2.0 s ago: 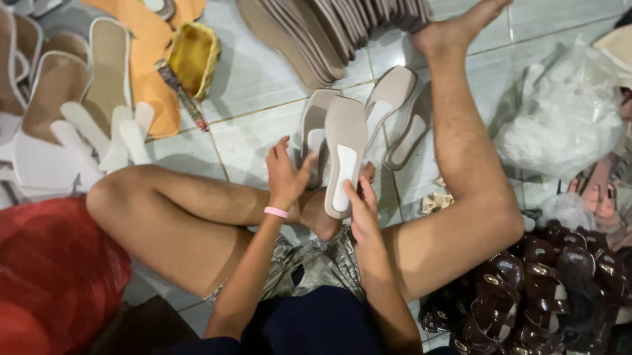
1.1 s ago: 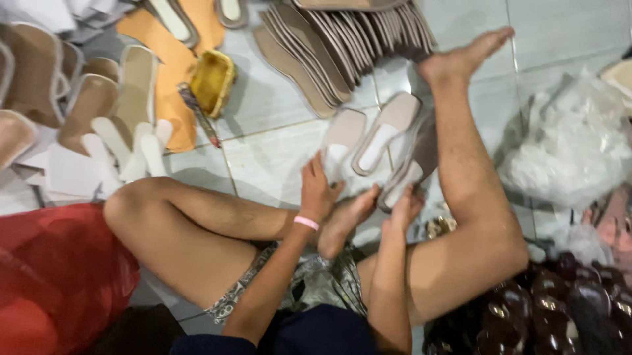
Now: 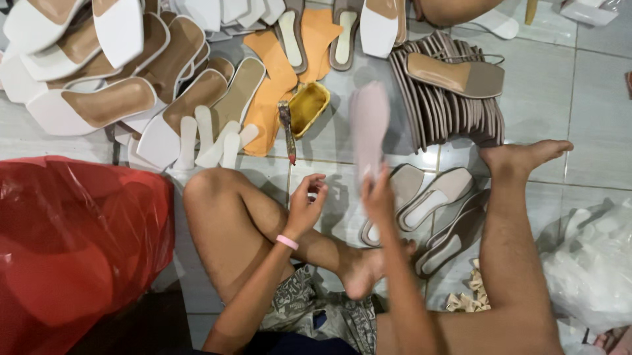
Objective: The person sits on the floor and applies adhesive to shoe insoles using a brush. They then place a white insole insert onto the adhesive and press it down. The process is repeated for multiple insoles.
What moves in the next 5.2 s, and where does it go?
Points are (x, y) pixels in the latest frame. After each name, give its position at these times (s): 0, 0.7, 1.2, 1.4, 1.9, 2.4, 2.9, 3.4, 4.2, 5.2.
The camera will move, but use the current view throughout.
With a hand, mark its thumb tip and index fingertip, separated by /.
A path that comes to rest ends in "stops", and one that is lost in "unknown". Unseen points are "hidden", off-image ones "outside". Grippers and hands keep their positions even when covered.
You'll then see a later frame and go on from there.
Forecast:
bunch of taupe insoles: (369, 133) (348, 160) (369, 165) (379, 161) (444, 162) (533, 147) stops
taupe square-toed insole: hidden (334, 157) (329, 160) (329, 167) (348, 160) (328, 170) (320, 171) (314, 176) stops
taupe square-toed insole: hidden hidden hidden hidden (364, 172) (358, 158) stops
red-tipped glue brush: (287, 132) (287, 132) (287, 132) (287, 132) (287, 132) (287, 132) (287, 132) (289, 131) (290, 145) (315, 128)
left hand: (328, 188)/(325, 177) (346, 189)/(320, 161) (340, 191)/(316, 165) (337, 197)/(308, 166) (348, 195)/(330, 160) (336, 201)/(304, 169) (336, 200)/(318, 178) (301, 145)/(291, 138) (294, 158)/(304, 158) (318, 143)/(287, 125)
right hand: (366, 171)/(387, 152) (346, 197)/(354, 176) (367, 197)/(378, 185) (379, 195)/(394, 182) (428, 198)/(450, 192) (522, 155)/(524, 155) (514, 188)/(546, 193) (361, 204)/(365, 194) (319, 181)/(319, 153) (315, 125)/(318, 122)

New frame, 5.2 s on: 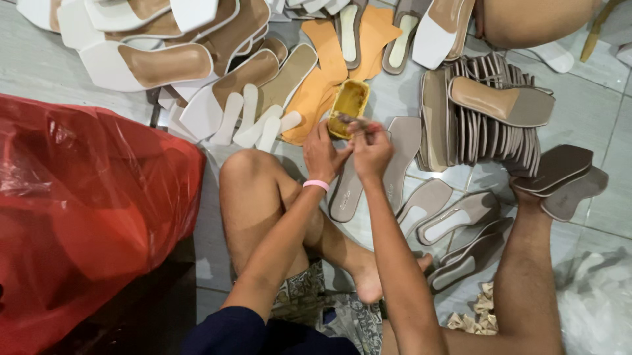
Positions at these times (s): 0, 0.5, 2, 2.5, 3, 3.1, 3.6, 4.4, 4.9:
taupe square-toed insole: (351, 179) (351, 179) (360, 170) stops
red-tipped glue brush: (359, 125) (375, 104) (413, 94) (462, 117) (379, 188) (379, 188) (372, 179) (364, 183) (372, 192)
left hand: (353, 140)/(325, 116) (352, 143)/(314, 115) (355, 191)/(342, 163) (337, 193)/(340, 161) (326, 207)/(341, 156) (331, 208)/(349, 156) (329, 207)/(349, 156) (327, 197)/(348, 157) (327, 194)/(348, 155)
right hand: (356, 122)/(357, 119) (371, 108)/(376, 101) (406, 93)/(411, 94) (467, 120)/(473, 111) (374, 189)/(378, 184) (373, 188)/(377, 183) (369, 182)/(374, 175) (360, 186)/(365, 176) (365, 195)/(369, 187)

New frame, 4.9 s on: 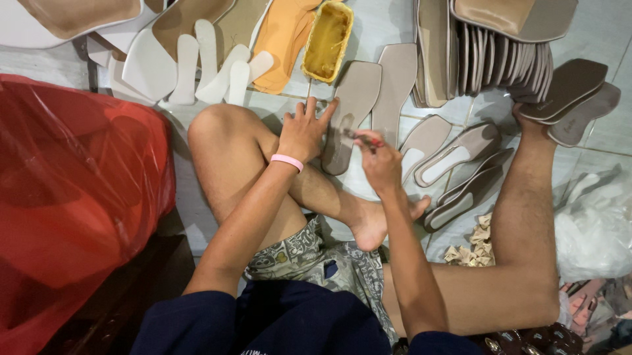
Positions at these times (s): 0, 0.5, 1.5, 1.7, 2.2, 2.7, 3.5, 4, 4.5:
red-tipped glue brush: (364, 139) (357, 111) (356, 139) (363, 115) (343, 145) (345, 163) (340, 174) (342, 161) (347, 164)
right hand: (357, 142)/(361, 132) (356, 114)/(361, 106) (354, 143)/(356, 131) (359, 119)/(364, 111) (348, 150)/(345, 136) (345, 165)/(347, 156) (351, 179)/(344, 167) (348, 166)/(342, 152) (348, 168)/(348, 160)

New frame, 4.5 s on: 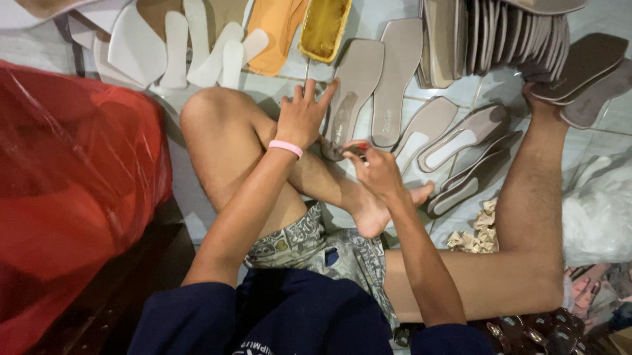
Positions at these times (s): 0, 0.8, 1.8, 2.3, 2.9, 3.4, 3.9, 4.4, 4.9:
red-tipped glue brush: (348, 150) (336, 157) (367, 97) (354, 114) (348, 148) (353, 141) (362, 38) (341, 48) (348, 57)
left hand: (314, 125)/(334, 80) (316, 134)/(333, 81) (318, 147)/(334, 82) (317, 131)/(335, 80) (313, 126)/(334, 78) (311, 119)/(333, 78) (318, 132)/(333, 81) (315, 120)/(333, 83) (310, 146)/(329, 82)
right hand: (349, 154)/(349, 145) (347, 160)/(339, 146) (360, 100)/(367, 95) (354, 119)/(351, 104) (350, 151)/(343, 138) (350, 144)/(349, 134) (383, 44)/(379, 35) (353, 54)/(366, 48) (507, 185)/(505, 185)

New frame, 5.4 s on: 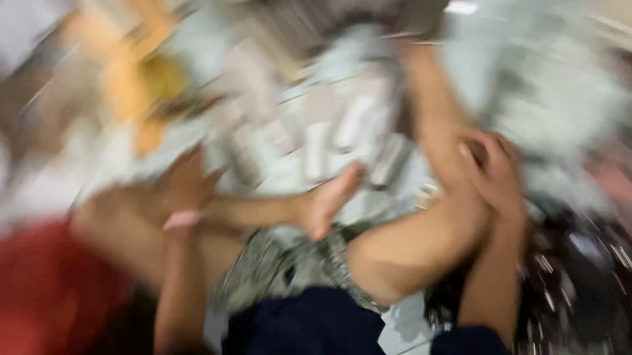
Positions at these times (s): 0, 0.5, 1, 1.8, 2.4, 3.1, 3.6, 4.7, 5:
white insole insert: (141, 121) (134, 111) (215, 146) (318, 152) (275, 142) (281, 143) stops
left hand: (228, 166)/(212, 139) (146, 125)/(128, 112) (205, 159)/(200, 158) (273, 137)/(270, 122) (269, 125)/(267, 109) stops
right hand: (470, 153)/(481, 139) (495, 159)/(507, 150) (489, 157)/(493, 151) (323, 173)/(322, 169) (305, 162)/(308, 152) (289, 167)/(298, 150) (287, 167)/(295, 149) stops

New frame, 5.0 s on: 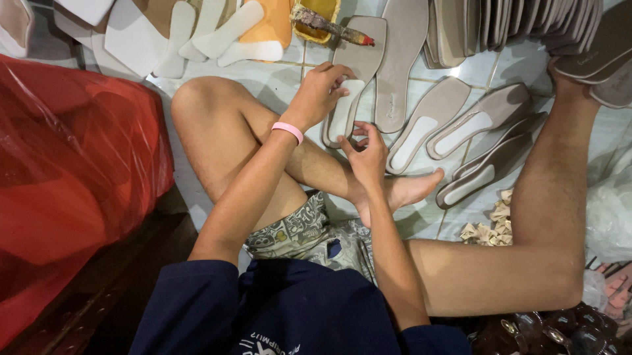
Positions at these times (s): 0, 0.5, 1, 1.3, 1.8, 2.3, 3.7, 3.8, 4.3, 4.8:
left hand: (347, 94)/(351, 75) (338, 92)/(332, 76) (342, 97)/(323, 76) (342, 98)/(324, 77) (341, 100)/(325, 70) (339, 101)/(328, 64) stops
right hand: (339, 138)/(357, 123) (338, 140)/(360, 117) (338, 139)/(346, 114) (337, 138)/(346, 114) (337, 138)/(345, 113) (338, 140)/(346, 114) (339, 140)/(345, 113) (339, 140)/(345, 113) (346, 137)/(350, 112) (338, 139)/(352, 112)

